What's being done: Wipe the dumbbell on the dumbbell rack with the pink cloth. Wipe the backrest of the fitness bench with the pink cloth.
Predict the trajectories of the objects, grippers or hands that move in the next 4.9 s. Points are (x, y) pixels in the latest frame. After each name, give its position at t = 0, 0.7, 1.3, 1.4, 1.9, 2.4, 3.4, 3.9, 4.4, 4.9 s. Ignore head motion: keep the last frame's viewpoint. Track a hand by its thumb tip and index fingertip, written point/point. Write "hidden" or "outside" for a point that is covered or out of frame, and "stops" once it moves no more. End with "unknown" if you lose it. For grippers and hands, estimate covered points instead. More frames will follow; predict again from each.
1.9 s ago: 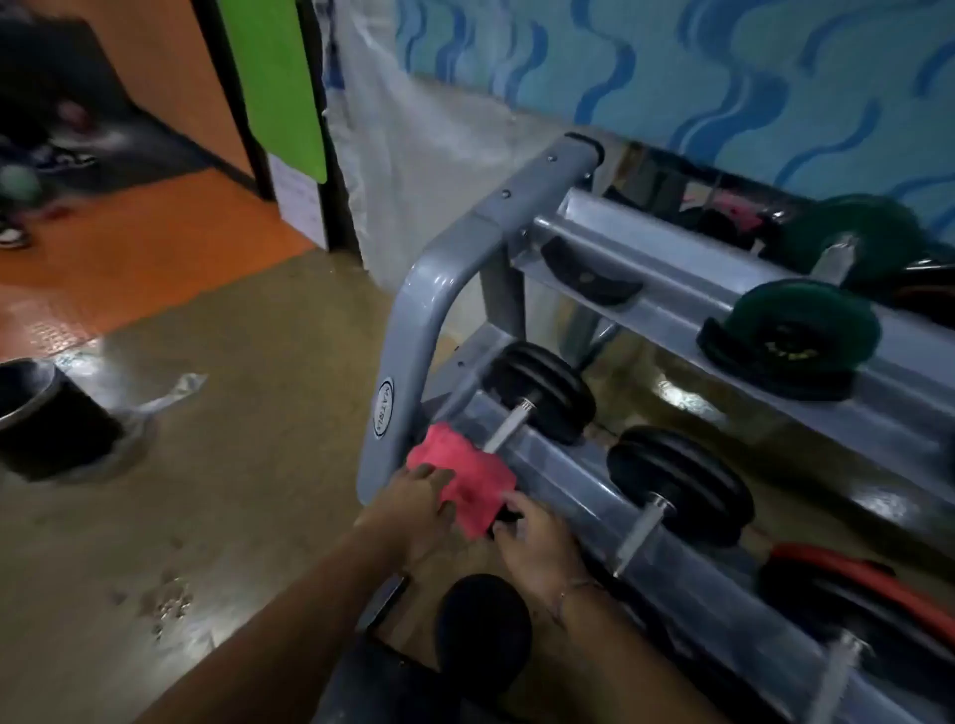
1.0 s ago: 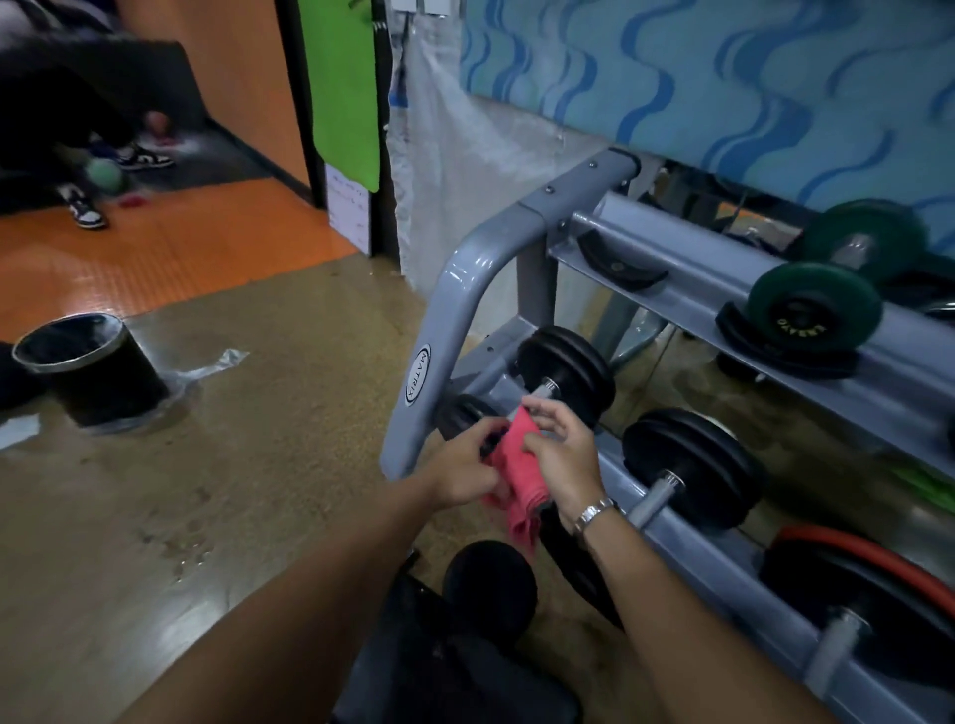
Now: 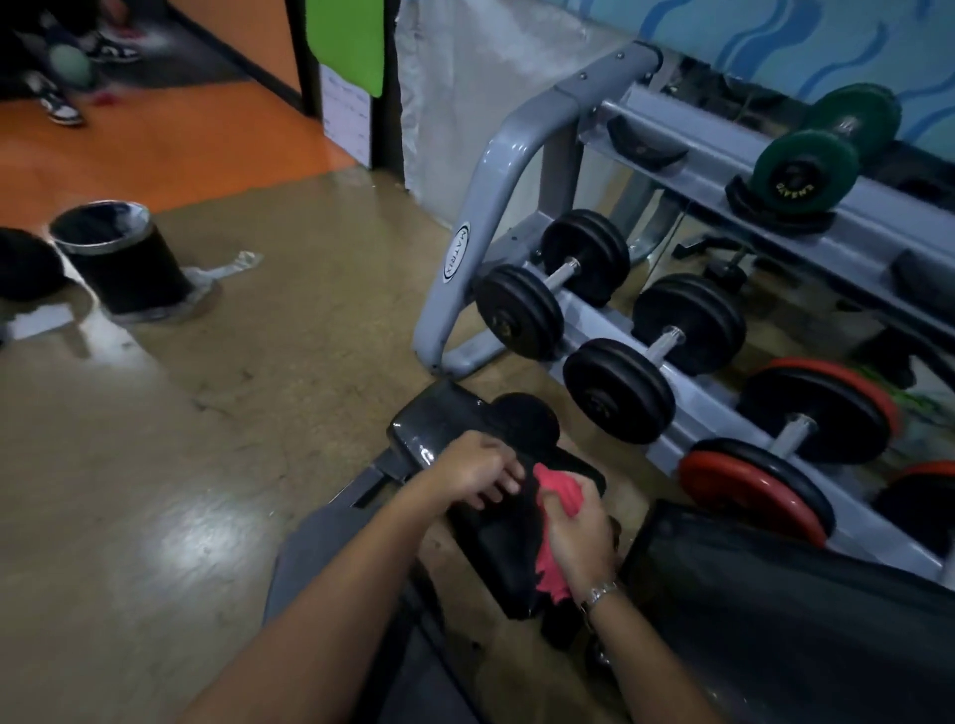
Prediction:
pink cloth: (557, 515) (498, 435) (492, 426) (505, 423) (491, 404) (472, 404) (427, 394) (452, 399) (407, 408) (413, 415)
left hand: (507, 457)/(521, 476) (418, 392)/(425, 385) (422, 399)/(432, 386) (418, 401)/(431, 385) (412, 402)/(431, 387) (415, 402)/(433, 386) (405, 413)/(421, 386) (398, 417)/(404, 395) (383, 423)/(391, 394) (380, 422)/(385, 394)
right hand: (546, 485)/(552, 475) (493, 443)/(494, 439) (489, 430)/(488, 425) (499, 425)/(499, 422) (488, 399)/(480, 401) (469, 405)/(464, 404) (431, 397)/(415, 390) (459, 398)/(447, 395) (420, 410)/(400, 409) (417, 404)/(408, 403)

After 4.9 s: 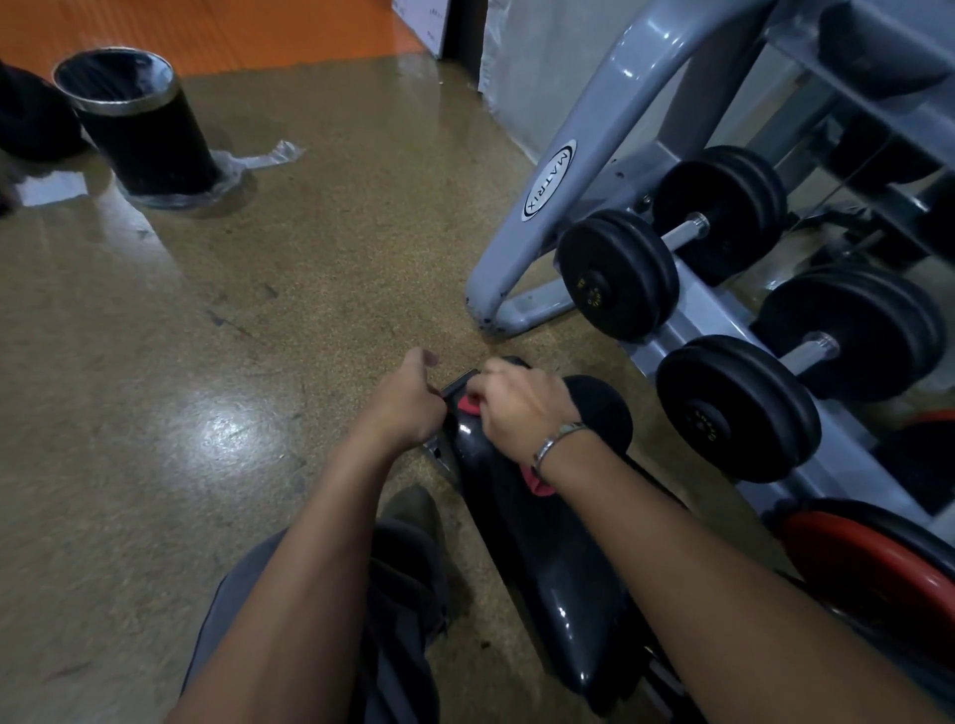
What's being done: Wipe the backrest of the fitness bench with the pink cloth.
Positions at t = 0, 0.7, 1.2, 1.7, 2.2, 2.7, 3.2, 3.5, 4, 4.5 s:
pink cloth: (472, 406) (476, 428) (468, 468) (493, 492) (489, 510) (511, 541) (549, 588) (562, 621) (568, 654) (587, 667)
left hand: (426, 407)/(437, 366) (428, 409)/(458, 384) (440, 402)/(474, 389) (443, 398)/(472, 383) (447, 399)/(465, 371) (467, 413)/(488, 382) (497, 451)/(528, 418) (492, 453)/(528, 426) (510, 453)/(542, 436) (527, 460)/(542, 427)
right hand: (480, 394)/(467, 387) (488, 441)/(474, 432) (472, 517)/(471, 501) (499, 451)/(500, 417) (487, 474)/(486, 445) (525, 491)/(524, 460) (553, 534)/(547, 515) (562, 577)/(554, 545) (577, 611)/(584, 565) (615, 620)/(625, 596)

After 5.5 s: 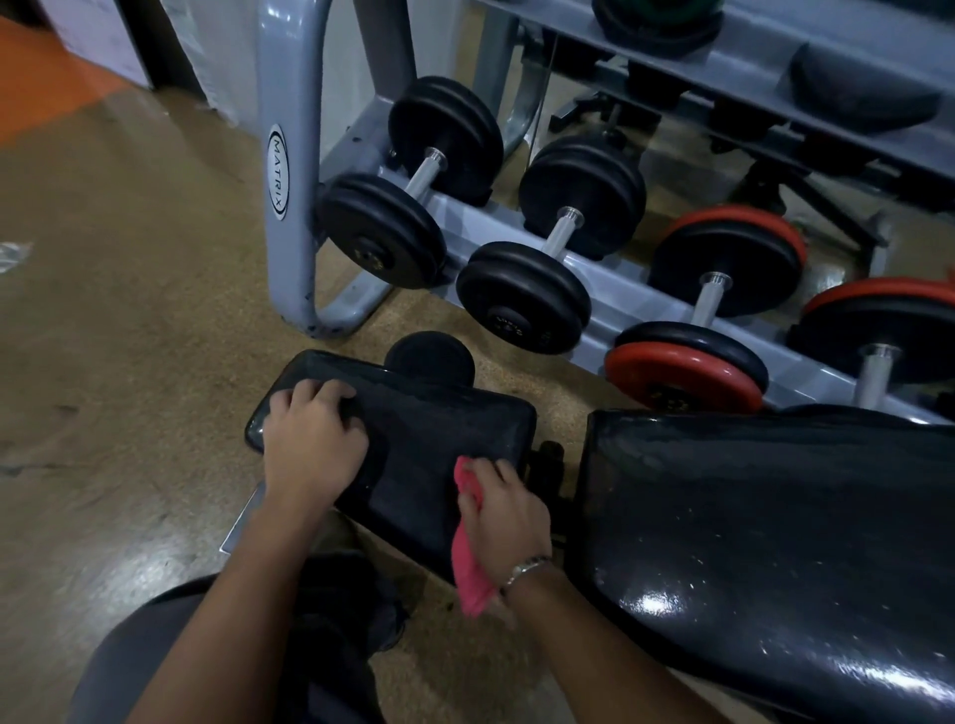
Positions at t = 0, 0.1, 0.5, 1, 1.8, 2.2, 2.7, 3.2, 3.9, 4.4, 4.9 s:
pink cloth: (467, 540) (448, 539) (422, 531) (393, 496) (400, 458) (411, 450) (391, 470) (466, 529) (473, 523) (483, 533) (495, 513)
left hand: (349, 424)/(347, 395) (347, 423)/(345, 394) (332, 409)/(340, 386) (322, 399)/(338, 375) (325, 393)/(341, 370) (337, 399)/(351, 373) (331, 392)/(346, 367) (360, 402)/(376, 383) (387, 409)/(397, 391) (399, 410)/(408, 393) (408, 410)/(412, 394)
right hand: (465, 489)/(467, 466) (444, 500)/(443, 472) (411, 490)/(407, 466) (393, 442)/(399, 420) (391, 397)/(398, 387) (402, 383)/(407, 373) (385, 424)/(383, 401) (467, 476)/(466, 444) (502, 476)/(506, 442) (504, 489)/(499, 449) (524, 465)/(526, 427)

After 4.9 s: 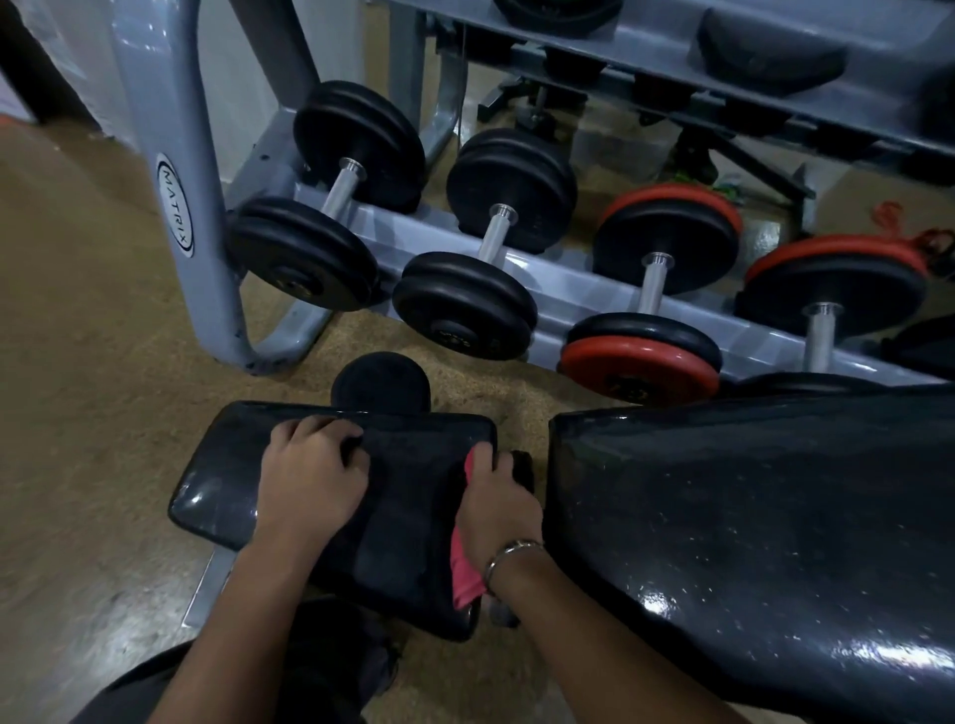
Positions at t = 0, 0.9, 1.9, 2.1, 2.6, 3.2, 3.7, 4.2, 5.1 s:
pink cloth: (464, 546) (471, 507) (449, 496) (413, 475) (410, 475) (329, 436) (288, 408) (247, 404) (448, 476)
left hand: (354, 452)/(356, 432) (361, 450)/(365, 427) (342, 438)/(355, 408) (331, 438)/(346, 406) (316, 433)/(337, 396) (262, 426)/(278, 379) (233, 419)/(252, 377) (205, 463)/(188, 421) (254, 442)/(268, 403)
right hand: (488, 489)/(485, 447) (487, 442)/(479, 425) (433, 441)/(431, 421) (404, 442)/(405, 420) (393, 429)/(395, 414) (340, 455)/(333, 428) (291, 422)/(293, 408) (259, 405)/(251, 397) (418, 406)/(417, 408)

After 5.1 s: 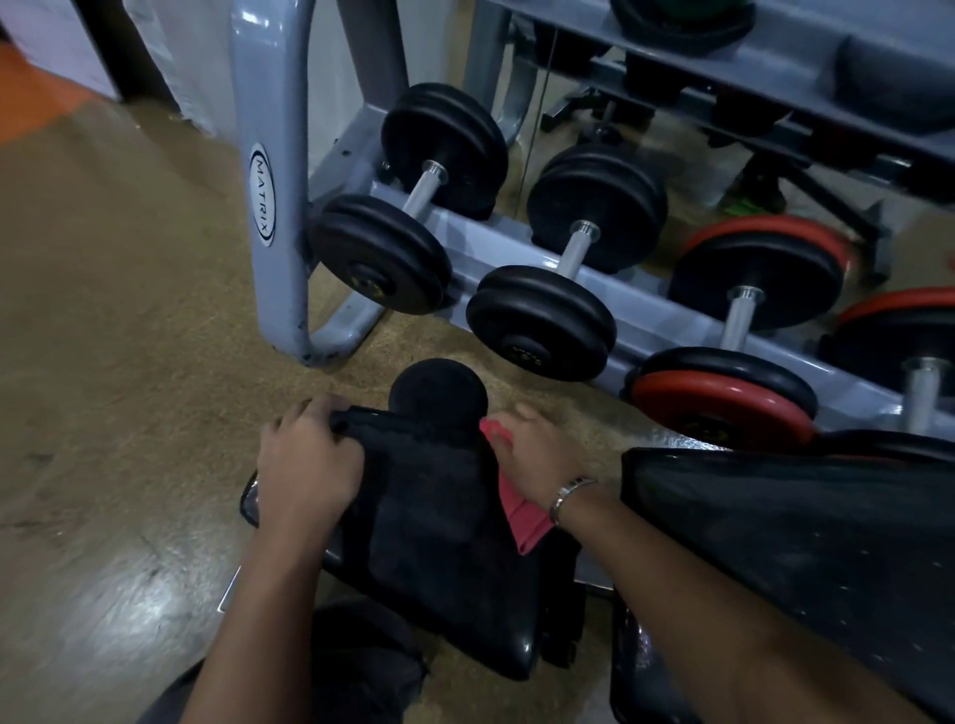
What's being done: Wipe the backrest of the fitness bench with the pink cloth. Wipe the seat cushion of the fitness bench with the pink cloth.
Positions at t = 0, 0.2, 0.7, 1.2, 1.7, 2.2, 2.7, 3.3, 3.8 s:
pink cloth: (518, 500) (543, 505) (513, 664) (636, 688) (662, 678) (666, 659) outside (656, 689) (648, 620)
left hand: (337, 447)/(348, 405) (334, 452)/(349, 410) (371, 450)/(372, 411) (498, 518)/(526, 492) (623, 547)/(654, 547) (611, 548)/(641, 555) (600, 548)/(627, 535) (615, 525)/(632, 532) (605, 469)/(622, 485)
right hand: (494, 424)/(488, 425) (555, 439)/(551, 426) (557, 614)/(561, 578) (622, 719)/(627, 668) outside (673, 706)/(686, 689) (649, 638)/(635, 614) (647, 608)/(658, 584) (649, 513)/(636, 497)

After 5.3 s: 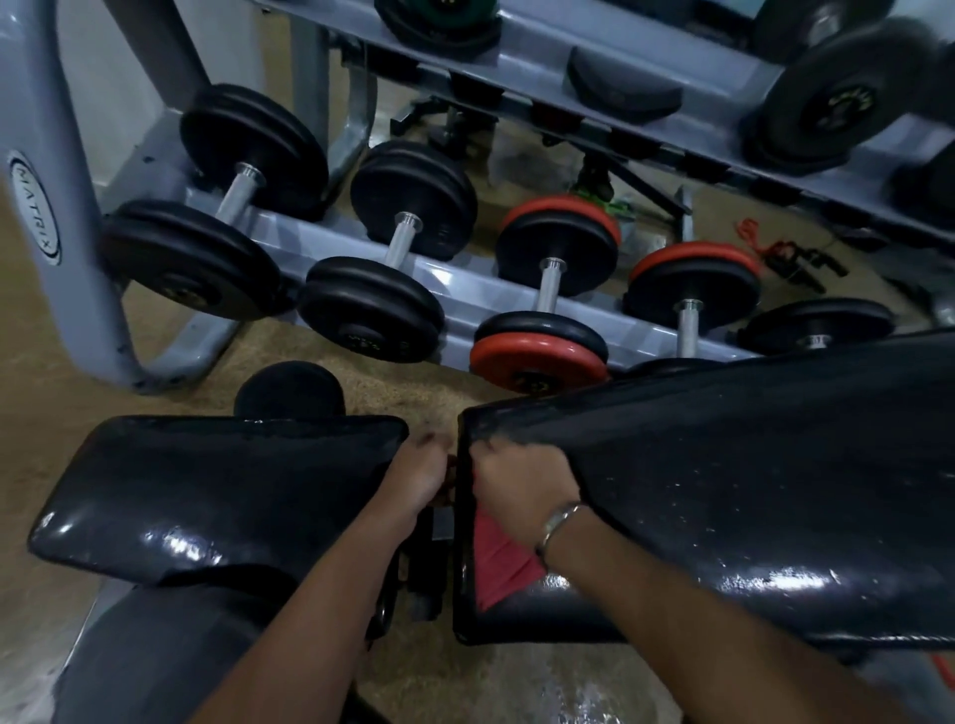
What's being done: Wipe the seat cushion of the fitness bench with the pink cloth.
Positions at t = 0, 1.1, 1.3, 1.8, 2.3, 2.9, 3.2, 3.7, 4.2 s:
pink cloth: (498, 555) (502, 614) (495, 657) (532, 620) (539, 648) (567, 624) (589, 618) (601, 647) (635, 607)
left hand: (446, 431)/(461, 431) (457, 461)/(478, 436) (475, 465)/(480, 430) (502, 460)/(490, 418) (514, 463)/(494, 420) (520, 469)/(496, 422) (520, 470)/(497, 421) (520, 463)/(497, 419) (528, 466)/(497, 420)
right hand: (480, 464)/(477, 448) (506, 558)/(507, 530) (492, 640)/(494, 586) (528, 553)/(531, 520) (527, 603)/(526, 554) (559, 579)/(561, 525) (587, 553)/(587, 511) (583, 603)/(573, 552) (627, 539)/(625, 501)

